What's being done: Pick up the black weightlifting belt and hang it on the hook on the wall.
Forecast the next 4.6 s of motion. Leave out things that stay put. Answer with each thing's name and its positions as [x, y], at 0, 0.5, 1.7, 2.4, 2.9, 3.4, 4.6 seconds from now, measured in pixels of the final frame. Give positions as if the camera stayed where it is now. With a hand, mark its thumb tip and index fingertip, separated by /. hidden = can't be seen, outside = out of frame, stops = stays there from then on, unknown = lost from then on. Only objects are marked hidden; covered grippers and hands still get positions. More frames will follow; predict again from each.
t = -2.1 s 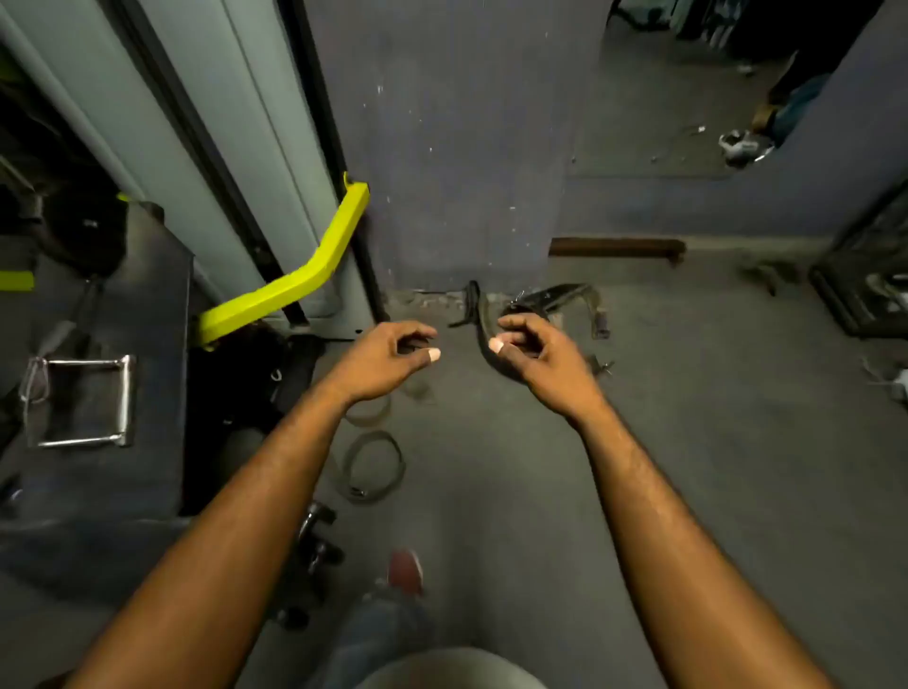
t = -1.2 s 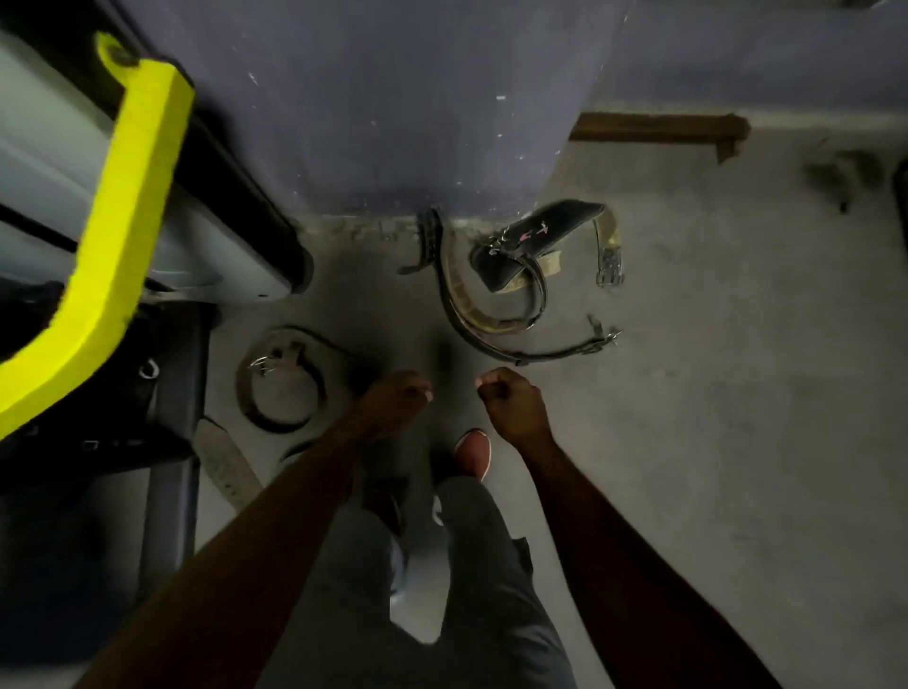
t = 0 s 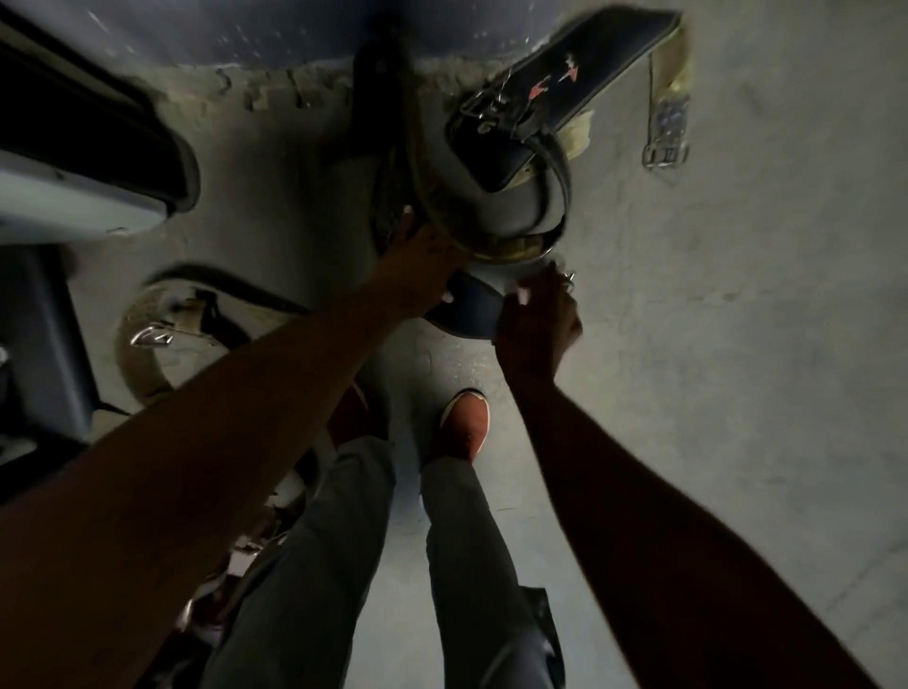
black USI weightlifting belt: [461, 307] [487, 339] hidden hidden hidden hidden hidden
left hand: [452, 294]/[468, 243] [540, 317]/[543, 255] unknown
right hand: [524, 294]/[530, 284] [669, 115]/[604, 118] unknown

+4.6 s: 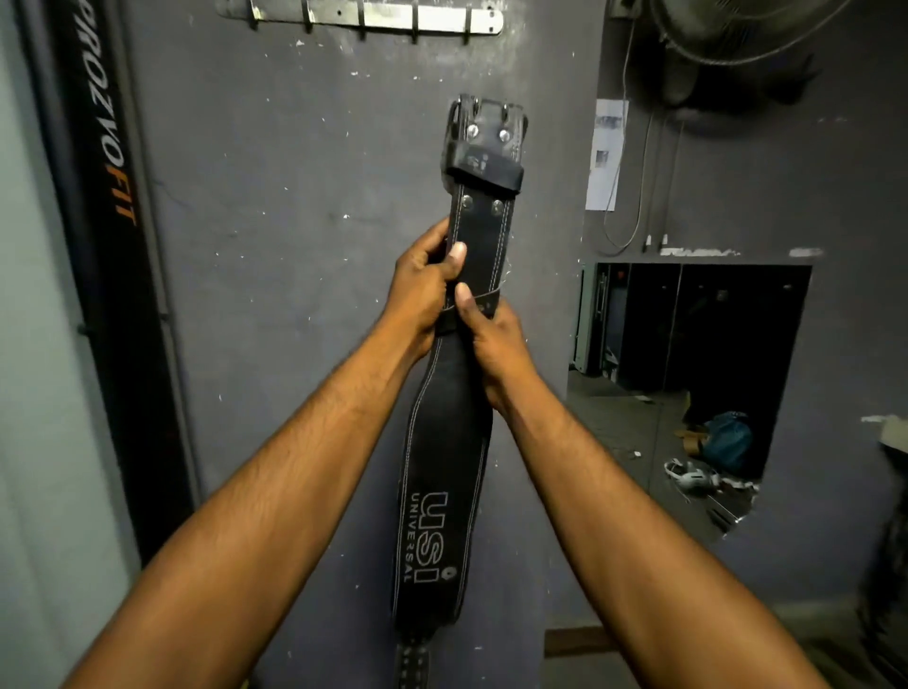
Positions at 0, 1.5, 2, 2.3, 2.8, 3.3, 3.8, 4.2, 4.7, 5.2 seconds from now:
black USI weightlifting belt: [447, 440] [407, 425] [422, 435] [397, 497] [417, 563] [392, 552] [429, 438] [462, 309] [478, 288] [460, 299]
left hand: [464, 260]/[465, 227] [395, 440]/[395, 417] [401, 451]/[405, 447] [391, 212]/[415, 246] [435, 300]/[417, 279] [392, 286]/[381, 268] [443, 250]/[439, 222] [455, 98]/[449, 81] [464, 50]/[453, 56] [465, 205]/[457, 184]
right hand: [453, 292]/[453, 287] [422, 249]/[444, 223] [427, 260]/[448, 237] [390, 329]/[402, 302] [440, 247]/[433, 266] [397, 284]/[442, 239] [456, 255]/[492, 214] [461, 100]/[478, 75] [467, 55]/[473, 45] [464, 206]/[469, 205]

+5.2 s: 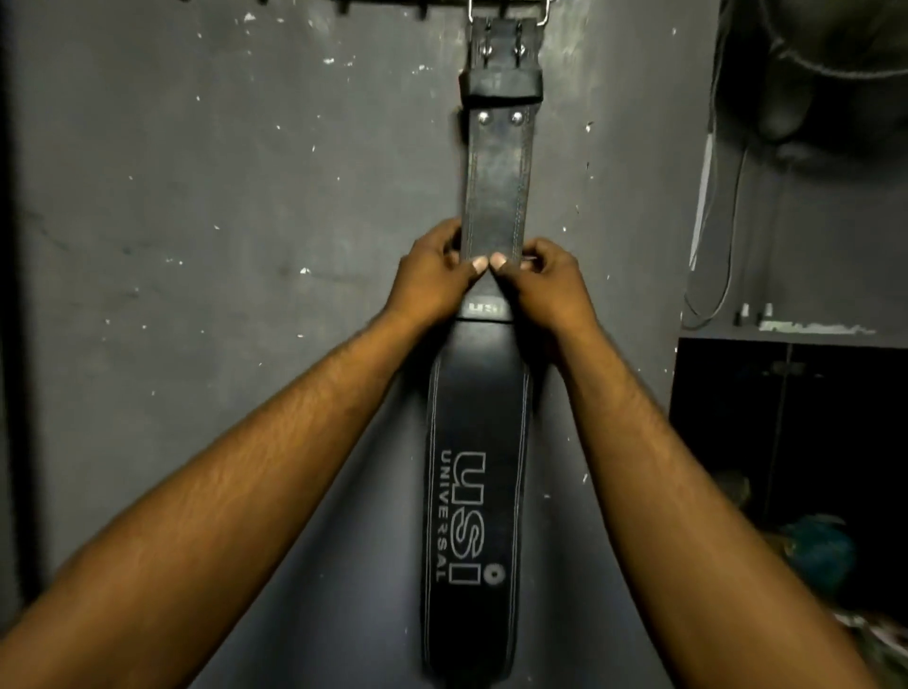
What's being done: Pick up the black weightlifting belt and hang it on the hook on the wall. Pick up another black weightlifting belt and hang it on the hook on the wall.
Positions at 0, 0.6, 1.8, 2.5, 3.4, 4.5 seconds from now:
black USI weightlifting belt: [478, 405] [435, 478] hidden hidden [454, 515] [454, 515]
left hand: [491, 256]/[480, 224] [458, 474]/[438, 439] outside outside outside [305, 432]/[295, 378]
right hand: [490, 258]/[499, 257] [495, 466]/[511, 449] outside outside outside [364, 630]/[374, 677]

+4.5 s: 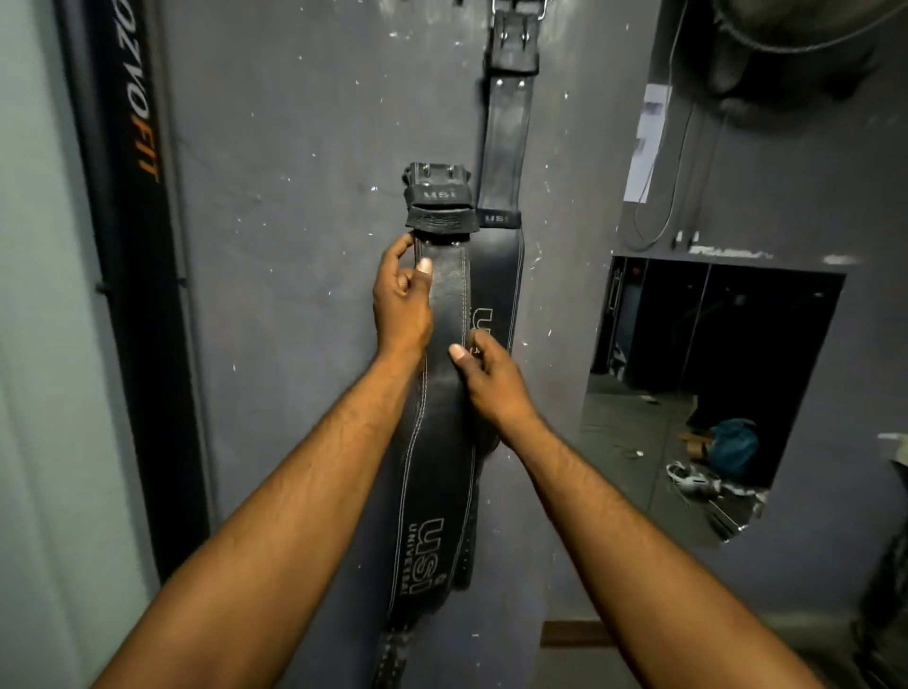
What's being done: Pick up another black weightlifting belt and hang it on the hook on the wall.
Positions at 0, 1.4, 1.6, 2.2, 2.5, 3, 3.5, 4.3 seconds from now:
black USI weightlifting belt: [437, 455] [442, 370] [442, 372] [421, 393] [418, 413] [447, 410] [443, 437] [447, 429]
left hand: [424, 264]/[413, 242] [391, 143]/[380, 126] [390, 149]/[382, 132] [383, 168]/[370, 153] [410, 183]/[395, 162] [474, 365]/[477, 357] [457, 418]/[460, 393] [435, 451]/[440, 419]
right hand: [452, 347]/[458, 363] [454, 384]/[452, 380] [457, 386]/[455, 387] [436, 455]/[432, 448] [438, 371]/[439, 364] [496, 246]/[500, 230] [518, 260]/[527, 244] [537, 256]/[545, 241]

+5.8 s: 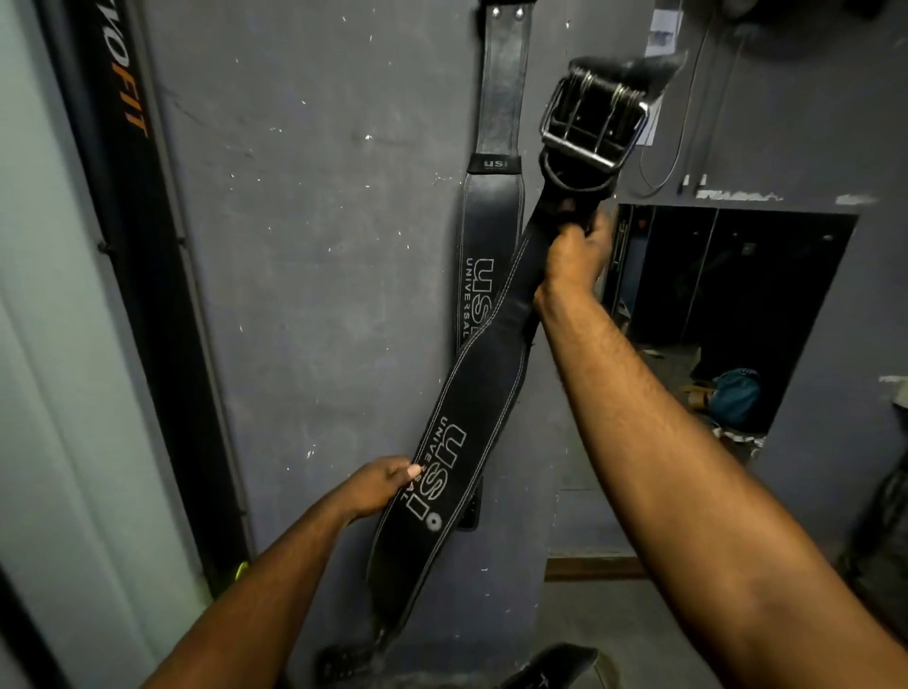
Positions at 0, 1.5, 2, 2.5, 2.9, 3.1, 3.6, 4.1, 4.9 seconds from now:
black USI weightlifting belt: [472, 398] [443, 502] [410, 452] [415, 388] [470, 283] [482, 251] [454, 235] [439, 241] [462, 235]
left hand: [419, 468]/[419, 488] [417, 159]/[434, 188] [373, 147]/[401, 184] [390, 104]/[382, 84] outside outside outside [435, 112]/[429, 59] [445, 245]/[428, 215]
right hand: [557, 223]/[562, 205] [427, 314]/[432, 315] [401, 217]/[406, 182] [433, 127]/[425, 133] outside outside outside [445, 105]/[462, 86] [454, 233]/[473, 203]

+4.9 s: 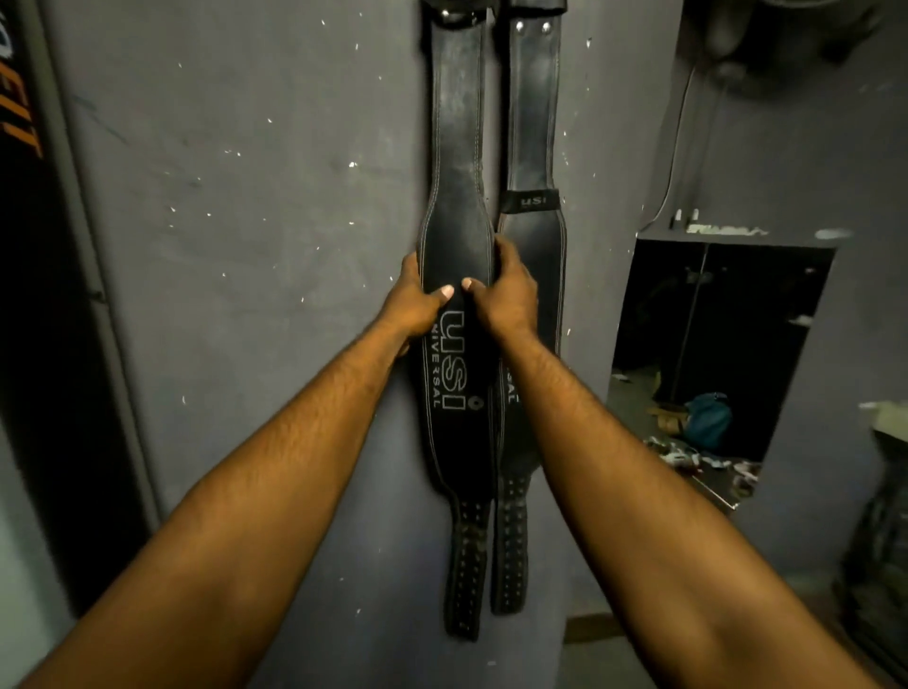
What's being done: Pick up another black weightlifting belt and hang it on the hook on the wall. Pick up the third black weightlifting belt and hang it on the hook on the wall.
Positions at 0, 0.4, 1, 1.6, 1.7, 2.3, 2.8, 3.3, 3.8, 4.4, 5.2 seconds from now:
black USI weightlifting belt: [458, 277] [451, 302] [413, 597] stops
black weightlifting belt with red logo: hidden outside outside outside outside outside outside outside outside [494, 666] [485, 547]
left hand: [453, 295]/[428, 257] [462, 482]/[450, 479] outside outside outside outside outside outside [549, 676]/[529, 613] [471, 375]/[477, 361] [484, 233]/[490, 206]
right hand: [465, 282]/[487, 245] [487, 466]/[507, 448] outside outside outside outside outside outside [567, 620]/[549, 596] [494, 489]/[477, 441] [516, 450]/[516, 406]

